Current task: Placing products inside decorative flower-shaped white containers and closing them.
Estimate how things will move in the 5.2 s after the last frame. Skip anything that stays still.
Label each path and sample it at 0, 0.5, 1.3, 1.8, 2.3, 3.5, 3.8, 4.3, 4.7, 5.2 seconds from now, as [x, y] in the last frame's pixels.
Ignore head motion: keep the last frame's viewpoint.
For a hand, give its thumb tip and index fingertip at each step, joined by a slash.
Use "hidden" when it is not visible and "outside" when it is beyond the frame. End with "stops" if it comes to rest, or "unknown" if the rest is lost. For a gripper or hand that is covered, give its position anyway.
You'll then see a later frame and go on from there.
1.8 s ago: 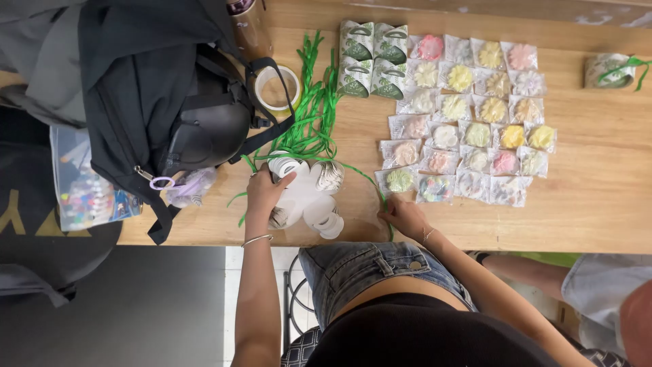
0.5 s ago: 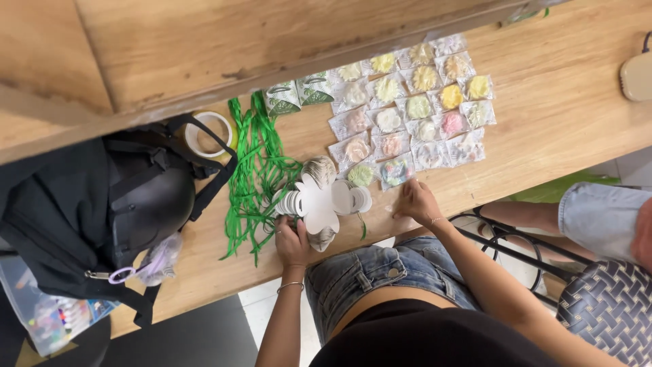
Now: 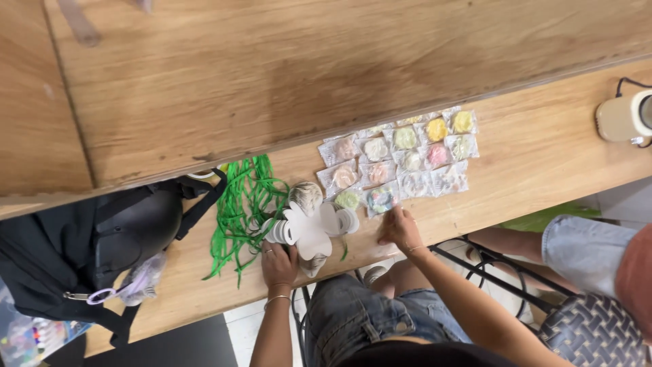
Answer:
wrapped multicolored flower product: [381, 200] [381, 200] [381, 200] [381, 200] [381, 200] [381, 200] [358, 191] [363, 194] [370, 200] [339, 275]
left hand: [293, 244]/[279, 245] [293, 243]/[277, 242] [290, 237]/[273, 239] [288, 237]/[273, 244] [281, 231]/[266, 234] [276, 230]/[258, 225] [276, 232]/[259, 230] [270, 268]/[247, 255] [306, 272]/[301, 261] [343, 258]/[335, 240]
right hand: [379, 240]/[388, 216] [372, 238]/[384, 201] [370, 232]/[379, 203] [369, 232]/[379, 205] [361, 225]/[372, 203] [361, 224]/[369, 200] [370, 190]/[371, 176] [367, 202]/[366, 175] [364, 199]/[377, 181] [336, 266]/[340, 241]

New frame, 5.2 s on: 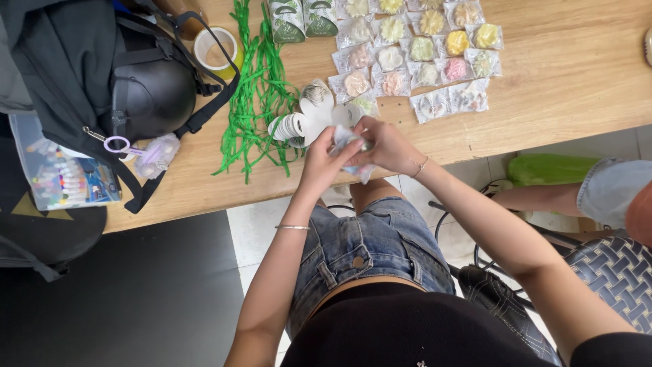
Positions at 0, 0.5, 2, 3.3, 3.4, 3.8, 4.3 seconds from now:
wrapped multicolored flower product: [351, 151] [342, 129] [355, 100] [292, 122] [289, 120] [295, 124] [295, 119]
left hand: [358, 145]/[351, 133] [326, 121]/[323, 119] [272, 127]/[268, 136] [299, 126]/[276, 107] [286, 125]/[266, 106] [292, 128]/[278, 113] [296, 132]/[237, 110]
right hand: [350, 163]/[357, 139] [352, 130]/[345, 119] [376, 96]/[364, 91] [323, 120]/[340, 89] [345, 105]/[367, 79] [346, 120]/[340, 88] [309, 149]/[306, 122]

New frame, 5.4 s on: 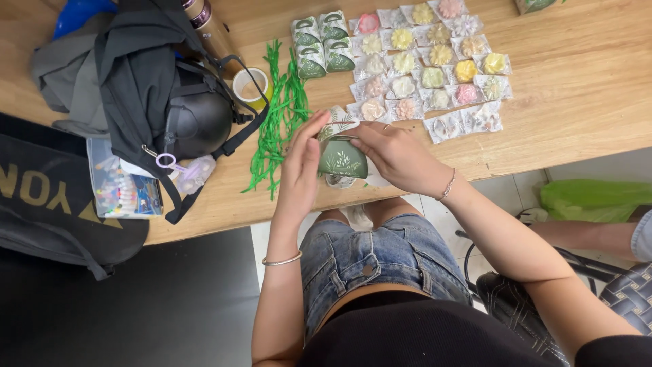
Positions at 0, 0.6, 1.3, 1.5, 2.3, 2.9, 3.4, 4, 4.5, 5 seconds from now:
green and white leaf-print folding box: [341, 151] [343, 151] [345, 162] [344, 165] [347, 156] [342, 145] [337, 143] [333, 143] [353, 156] [347, 157]
left hand: [314, 138]/[324, 114] [322, 144]/[326, 129] [326, 148]/[334, 138] [334, 155]/[334, 145] [338, 157]/[332, 154] [337, 153]/[328, 151] [327, 156]/[299, 123] [350, 164]/[302, 127] [369, 184]/[331, 129] [343, 174]/[313, 128]
right hand: [355, 145]/[346, 135] [357, 141]/[346, 118] [354, 152]/[346, 131] [354, 158]/[352, 147] [348, 162]/[343, 148] [352, 152]/[347, 140] [414, 90]/[412, 72] [364, 144]/[357, 110] [381, 142]/[365, 114] [367, 159]/[359, 118]

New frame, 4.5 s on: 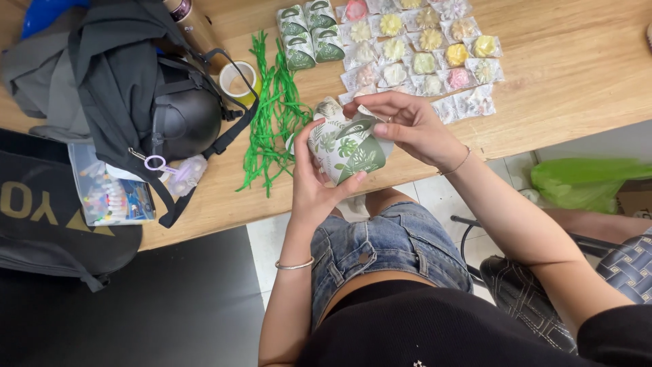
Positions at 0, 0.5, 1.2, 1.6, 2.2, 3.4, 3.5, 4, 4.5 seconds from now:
green and white leaf-print folding box: [347, 147] [341, 148] [331, 150] [326, 152] [326, 159] [309, 72] stops
left hand: [365, 175]/[324, 120] [338, 166]/[305, 120] [313, 148]/[304, 126] [313, 153]/[297, 127] [329, 155]/[299, 129] [295, 183]/[287, 180] [303, 183]/[293, 178] [328, 183]/[316, 171] [329, 193]/[315, 182]
right hand: [376, 131]/[357, 103] [362, 150]/[351, 107] [355, 155]/[341, 129] [347, 150]/[338, 142] [351, 158]/[333, 150] [310, 74]/[300, 52] [318, 75]/[308, 53] [373, 141]/[360, 126] [454, 114]/[445, 96]

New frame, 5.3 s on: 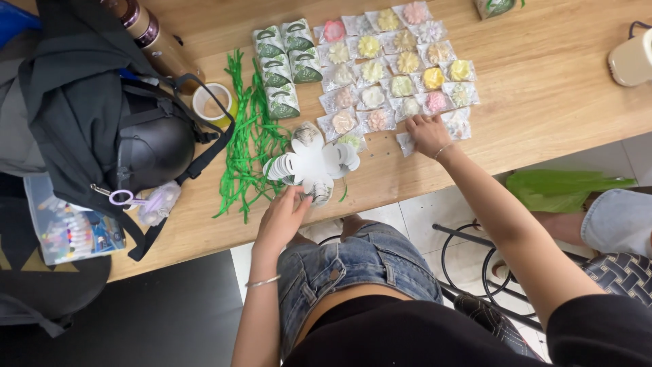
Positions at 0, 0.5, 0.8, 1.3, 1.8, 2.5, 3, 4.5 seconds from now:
wrapped white speckled flower product: [412, 142] [370, 133] [339, 139] [331, 146] [320, 146] [299, 159] [287, 164] hidden
green and white leaf-print folding box: hidden hidden [309, 159] [304, 158] [290, 156] [300, 148] [300, 151] [281, 153]
left hand: [311, 200]/[301, 192] [302, 165]/[285, 160] [293, 169]/[271, 157] [286, 166]/[278, 169] [265, 149]/[262, 151] [243, 156]/[280, 124] [300, 161]/[298, 147] [288, 169]/[235, 134]
right hand: [414, 145]/[409, 127] [365, 135]/[377, 124] [338, 138]/[349, 116] [333, 144]/[336, 122] [327, 141]/[327, 130] [301, 147]/[296, 136] [294, 149]/[294, 136] [298, 146]/[291, 128]

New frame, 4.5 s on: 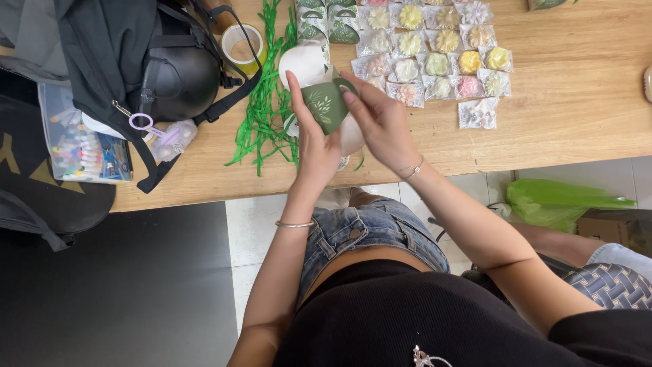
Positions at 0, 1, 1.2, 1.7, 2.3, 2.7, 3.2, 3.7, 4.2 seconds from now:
green and white leaf-print folding box: [326, 104] [349, 122] [346, 125] [346, 133] [346, 135] [345, 130] [337, 116] [334, 116] [327, 107]
left hand: [328, 124]/[285, 73] [337, 105]/[339, 87] [341, 112]/[345, 97] [335, 123]/[331, 112] [335, 121]/[339, 107] [332, 120]/[330, 117] [320, 112]/[316, 111] [329, 122]/[302, 89] [329, 117]/[290, 82]
right hand: [347, 98]/[341, 78] [361, 107]/[356, 65] [355, 116]/[346, 76] [348, 123]/[335, 85] [350, 124]/[347, 103] [344, 128]/[346, 109] [352, 149]/[336, 87] [364, 136]/[355, 75] [356, 127]/[349, 83]

